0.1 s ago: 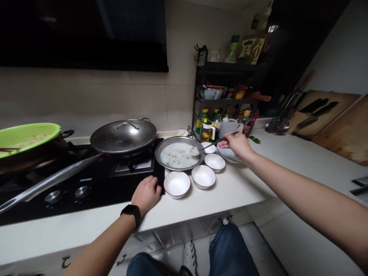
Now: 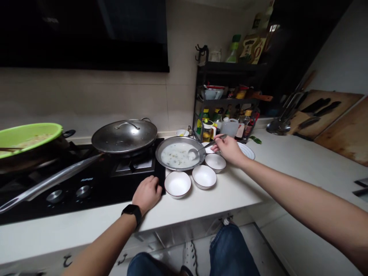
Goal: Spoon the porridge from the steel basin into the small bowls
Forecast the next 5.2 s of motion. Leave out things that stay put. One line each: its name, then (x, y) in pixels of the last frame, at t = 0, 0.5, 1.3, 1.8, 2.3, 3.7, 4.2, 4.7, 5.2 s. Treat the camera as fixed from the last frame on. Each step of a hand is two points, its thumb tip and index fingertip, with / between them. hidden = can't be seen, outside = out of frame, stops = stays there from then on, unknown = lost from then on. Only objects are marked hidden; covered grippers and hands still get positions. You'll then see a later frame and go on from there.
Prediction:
long-handled steel ladle: (207, 146) (242, 142) (252, 148) (223, 141) (223, 140) (211, 142) (240, 141) (251, 153) (234, 139)
right hand: (214, 139)/(213, 140) (250, 139)/(245, 138) (265, 143)/(264, 142) (237, 132)/(236, 132) (232, 144)/(227, 142) (221, 135)/(220, 136) (248, 140)/(243, 138) (266, 150)/(263, 148) (251, 130)/(249, 129)

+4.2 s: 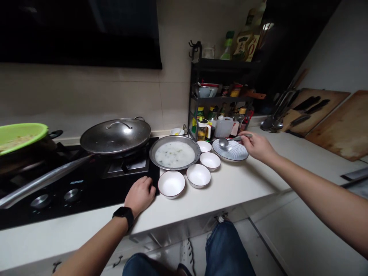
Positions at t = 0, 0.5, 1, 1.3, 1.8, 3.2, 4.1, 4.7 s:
long-handled steel ladle: (234, 140) (245, 151) (228, 137) (200, 143) (236, 141) (218, 137) (240, 141) (203, 145)
right hand: (242, 138)/(237, 137) (259, 148)/(257, 145) (245, 129)/(243, 127) (210, 136)/(207, 138) (243, 138)/(240, 137) (225, 141)/(220, 138) (258, 137)/(254, 135) (215, 150)/(209, 147)

